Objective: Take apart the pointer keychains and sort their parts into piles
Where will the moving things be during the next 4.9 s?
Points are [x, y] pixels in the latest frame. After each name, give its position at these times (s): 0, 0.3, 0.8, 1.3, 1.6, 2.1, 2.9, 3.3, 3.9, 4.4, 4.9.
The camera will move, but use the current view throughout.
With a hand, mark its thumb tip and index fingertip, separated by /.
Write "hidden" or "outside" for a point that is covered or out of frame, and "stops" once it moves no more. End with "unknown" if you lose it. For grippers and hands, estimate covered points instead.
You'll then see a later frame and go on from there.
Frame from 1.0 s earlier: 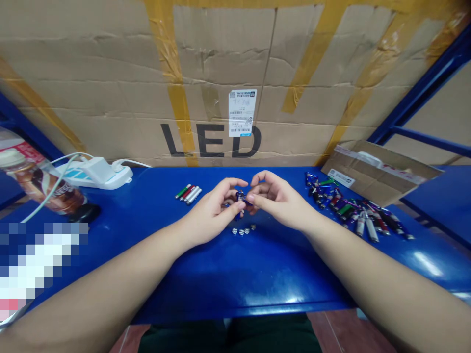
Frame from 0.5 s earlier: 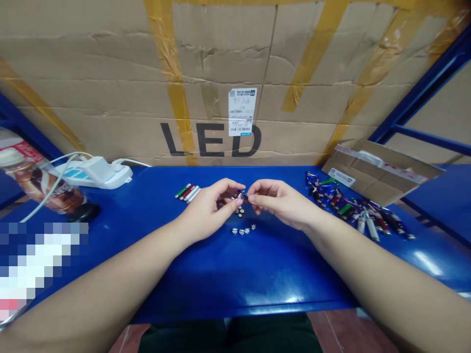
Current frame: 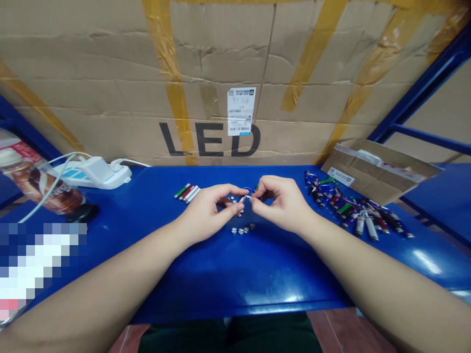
blue pointer body: [230, 199] [230, 199] [231, 200] [233, 204] [225, 194] [224, 195] [238, 199] [238, 206] [228, 212] [223, 204] [222, 205]
small carabiner clip: [251, 195] [251, 195] [251, 195] [249, 184] [273, 186] hidden hidden hidden hidden hidden hidden
silver end cap: hidden hidden hidden [244, 203] [232, 189] [227, 182] [247, 200] [246, 205] [240, 210] [243, 206] [250, 207]
left hand: [245, 206]/[248, 195] [245, 206]/[247, 188] [246, 209]/[248, 190] [247, 212]/[243, 191] [236, 195]/[233, 183] [231, 185]/[231, 178] [241, 203]/[248, 200] [242, 204]/[242, 213] [239, 205]/[233, 215] [241, 201]/[234, 213] [237, 206]/[228, 209]
right hand: [253, 200]/[261, 203] [254, 200]/[262, 206] [253, 199]/[264, 205] [254, 193]/[258, 198] [275, 193]/[275, 191] [268, 205]/[270, 204] [246, 202]/[250, 211] [245, 210]/[252, 217] [244, 210]/[249, 213] [244, 207]/[247, 212] [253, 208]/[259, 214]

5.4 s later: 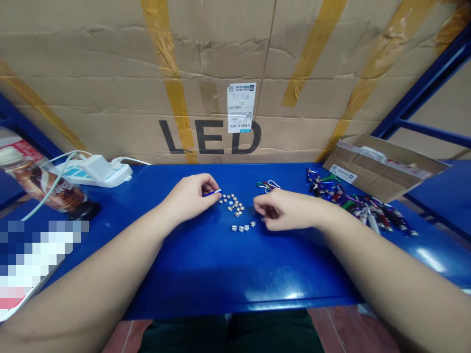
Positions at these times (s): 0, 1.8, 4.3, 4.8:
blue pointer body: [211, 193] [195, 200] stops
right hand: [271, 223]/[270, 219] [300, 178]/[301, 178] [316, 175]/[315, 175] [305, 176]/[309, 174]

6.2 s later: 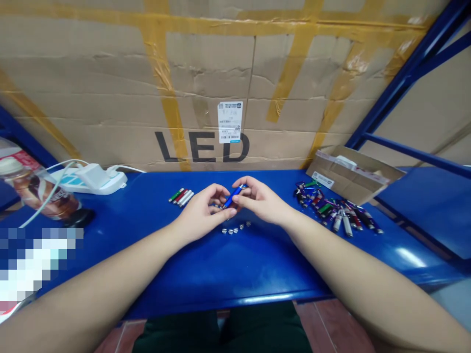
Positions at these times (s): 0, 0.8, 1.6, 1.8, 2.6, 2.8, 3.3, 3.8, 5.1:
blue pointer body: [232, 198] [220, 206] [216, 208] [217, 208] [223, 223] [227, 222] [211, 213] [213, 202] [218, 206]
blue carabiner clip: [245, 188] [235, 198] [229, 199] [229, 199] [231, 201] [226, 201] [249, 187] [257, 199] hidden
silver end cap: hidden hidden hidden hidden hidden [228, 210] [220, 200] [216, 193] [231, 203]
left hand: [236, 212]/[228, 199] [226, 210]/[231, 203] [224, 202]/[226, 204] [225, 202]/[227, 204] [233, 213]/[232, 210] [232, 212]/[229, 213] [225, 201]/[223, 200] [220, 198]/[217, 193] [225, 208]/[226, 203]
right hand: [230, 200]/[233, 189] [231, 200]/[233, 194] [231, 206]/[225, 198] [232, 203]/[226, 195] [229, 204]/[233, 200] [228, 204]/[233, 201] [245, 191]/[245, 186] [262, 204]/[254, 204] [226, 200]/[234, 211]

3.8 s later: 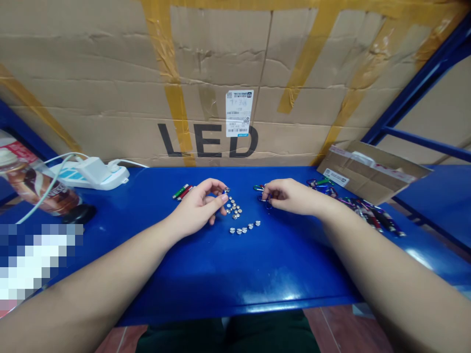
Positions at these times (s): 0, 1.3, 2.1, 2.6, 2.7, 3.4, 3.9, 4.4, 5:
blue pointer body: [222, 199] [227, 204] [231, 205] [222, 203] [221, 202] [222, 205] [214, 201] [217, 198] [220, 197]
silver end cap: [224, 190] [240, 201] [241, 205] [237, 203] [237, 202] [234, 205] [239, 202] hidden hidden
left hand: [229, 195]/[225, 190] [234, 206]/[235, 201] [235, 203]/[233, 217] [237, 204]/[230, 203] [234, 202]/[227, 205] [226, 189]/[224, 206] [225, 201]/[223, 204] [221, 202]/[224, 198] [220, 197]/[228, 187]
right hand: [273, 202]/[264, 202] [236, 198]/[244, 209] [243, 209]/[247, 216] [240, 207]/[243, 212] [240, 206]/[243, 211] [236, 205]/[242, 209] [240, 203]/[243, 207] [255, 207]/[263, 212] [260, 215]/[258, 213]

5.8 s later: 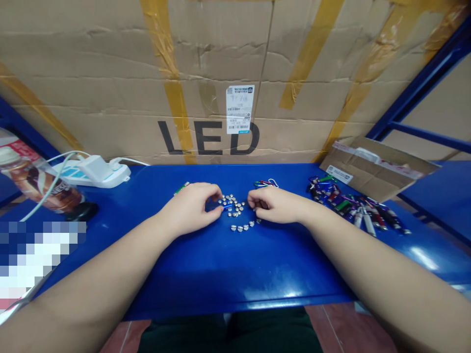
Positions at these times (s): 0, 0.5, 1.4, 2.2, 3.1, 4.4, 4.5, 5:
blue pointer body: [217, 198] [220, 197] [209, 185] [196, 198] hidden [184, 198] stops
left hand: [221, 206]/[220, 202] [211, 197]/[221, 196] [205, 190]/[209, 187] [200, 203]/[206, 185] [189, 195]/[195, 180] [235, 207]/[238, 202] [233, 204]/[237, 202] [229, 202]/[235, 199]
right hand: [260, 212]/[254, 211] [262, 211]/[255, 211] [260, 210]/[251, 211] [289, 181]/[285, 182] [306, 190]/[306, 188] [240, 203]/[242, 195] [239, 206]/[241, 201] [242, 199]/[244, 196]

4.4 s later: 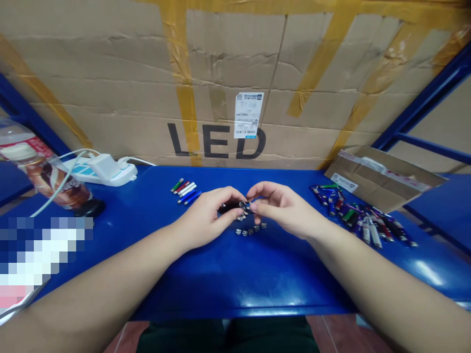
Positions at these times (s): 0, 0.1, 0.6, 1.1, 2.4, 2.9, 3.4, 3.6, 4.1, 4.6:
black pointer body: [230, 205] [230, 205] [228, 202] [229, 205] [201, 183] [199, 184] [206, 188] [209, 196] [233, 208] [236, 203]
dark carabiner clip: [250, 204] [248, 205] [249, 200] [251, 206] [265, 197] [272, 197] hidden hidden hidden hidden
left hand: [242, 211]/[245, 206] [240, 209]/[244, 206] [236, 206]/[242, 203] [238, 209]/[245, 207] [211, 184]/[212, 182] [211, 185]/[210, 184] [214, 190]/[215, 185] [217, 191]/[220, 184] [242, 213]/[244, 207] [240, 198]/[232, 213]
right hand: [248, 208]/[250, 200] [247, 211]/[248, 206] [250, 204]/[252, 200] [250, 205]/[252, 206] [268, 199]/[270, 196] [275, 199]/[277, 199] [259, 215]/[253, 216] [260, 216]/[254, 217] [242, 205]/[251, 217] [243, 205]/[247, 212]

